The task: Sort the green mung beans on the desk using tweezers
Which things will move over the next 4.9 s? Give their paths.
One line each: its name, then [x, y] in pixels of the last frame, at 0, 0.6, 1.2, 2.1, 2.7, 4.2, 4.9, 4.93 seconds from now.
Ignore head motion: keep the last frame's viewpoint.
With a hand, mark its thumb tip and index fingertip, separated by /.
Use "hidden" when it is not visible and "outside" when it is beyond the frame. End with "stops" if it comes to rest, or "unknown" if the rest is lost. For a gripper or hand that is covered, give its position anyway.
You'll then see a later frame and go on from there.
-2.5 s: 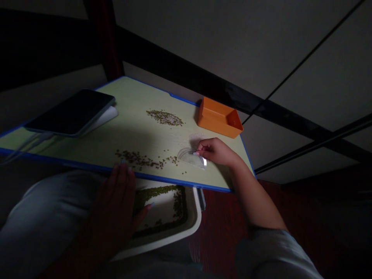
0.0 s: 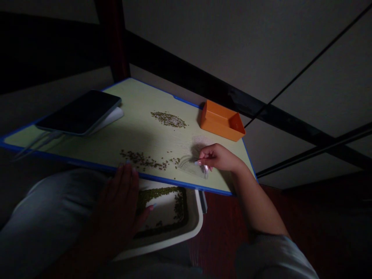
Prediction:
clear plastic protractor: [194, 167] [188, 166] [183, 173] [139, 130] [114, 115] [193, 162] [195, 150] [194, 150]
left hand: [155, 205]/[139, 172] [153, 206]/[138, 174] [153, 205]/[138, 175] [147, 206]/[132, 174] [138, 203]/[126, 175] [140, 205]/[125, 172] [135, 204]/[127, 174] [135, 204]/[128, 174]
right hand: [196, 164]/[203, 166] [188, 166]/[197, 166] [186, 169]/[191, 170] [149, 119]/[153, 130] [110, 105]/[113, 120] [204, 160]/[205, 163] [203, 149]/[206, 152] [203, 148]/[206, 150]

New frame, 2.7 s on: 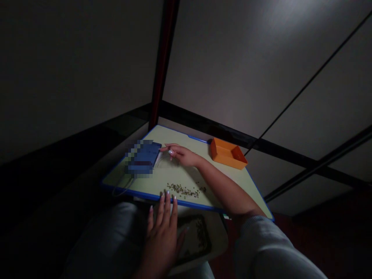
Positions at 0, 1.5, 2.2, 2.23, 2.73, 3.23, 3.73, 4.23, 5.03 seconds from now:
clear plastic protractor: [167, 158] [215, 189] [214, 178] [214, 178] [210, 167] [205, 166] [213, 164] [212, 168] [211, 168]
right hand: [167, 152]/[165, 161] [224, 186]/[223, 189] [222, 177]/[223, 179] [221, 177]/[222, 178] [219, 165]/[220, 166] [213, 162]/[211, 161] [217, 160]/[215, 161] [218, 164]/[213, 160] [217, 166]/[212, 164]

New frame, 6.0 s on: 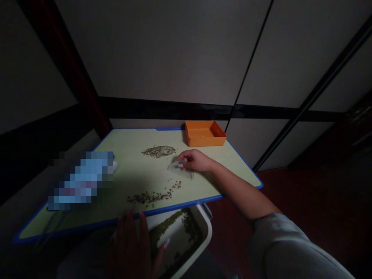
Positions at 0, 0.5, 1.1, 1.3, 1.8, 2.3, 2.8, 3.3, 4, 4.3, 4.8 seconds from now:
clear plastic protractor: [180, 168] [179, 174] [173, 170] [173, 176] [178, 182] [192, 178] [192, 187] [196, 186] [196, 184] [196, 181] [193, 184]
left hand: [160, 240]/[143, 216] [160, 242]/[144, 217] [162, 242]/[144, 217] [162, 243]/[145, 217] [162, 240]/[147, 215] [166, 239]/[147, 214] [165, 239]/[147, 214] [164, 239]/[147, 214] [171, 240]/[147, 213] unknown
right hand: [180, 168]/[176, 164] [178, 172]/[175, 169] [174, 169]/[170, 165] [174, 174]/[169, 172] [179, 180]/[175, 178] [193, 176]/[188, 174] [192, 183]/[186, 183] [194, 183]/[189, 183] [195, 182]/[189, 182] [195, 179]/[190, 179] [193, 182]/[188, 181]

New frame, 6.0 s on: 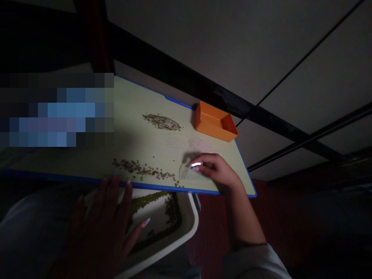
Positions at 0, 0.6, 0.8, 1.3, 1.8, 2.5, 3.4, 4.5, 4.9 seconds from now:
right hand: [195, 169]/[189, 166] [196, 168]/[191, 166] [194, 169]/[189, 167] [192, 173]/[186, 170] [192, 177]/[188, 173] [192, 177]/[190, 172] [191, 175]/[189, 170] stops

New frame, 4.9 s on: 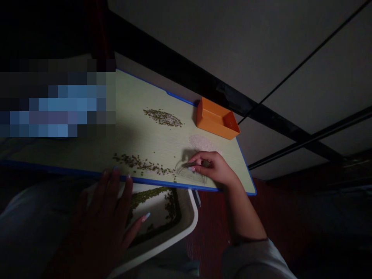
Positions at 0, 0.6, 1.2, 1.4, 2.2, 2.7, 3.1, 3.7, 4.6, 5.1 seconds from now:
clear plastic protractor: [191, 171] [190, 171] [189, 173] [190, 177] [188, 170] [193, 168] [196, 163] [197, 162] [197, 159] [192, 161]
right hand: [191, 170]/[189, 164] [191, 170]/[189, 165] [190, 171]/[187, 167] [189, 174]/[186, 169] [189, 169]/[188, 165] [196, 166]/[195, 161] [197, 162]/[199, 159] [198, 159]/[201, 156] [199, 155]/[201, 153] [195, 159]/[196, 156]

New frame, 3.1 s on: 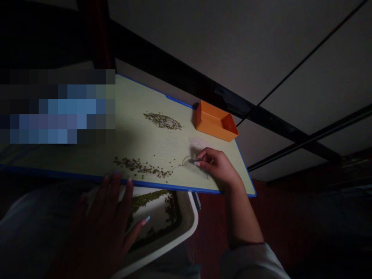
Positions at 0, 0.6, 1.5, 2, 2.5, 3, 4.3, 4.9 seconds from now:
clear plastic protractor: [195, 166] [197, 164] [196, 161] [192, 163] [192, 163] [191, 167] [191, 173] [188, 168]
right hand: [197, 164]/[198, 161] [198, 161]/[200, 159] [198, 158]/[201, 155] [194, 162]/[195, 159] [193, 162]/[194, 160] [193, 164]/[194, 161] [191, 171]/[191, 167] [189, 166]/[192, 163]

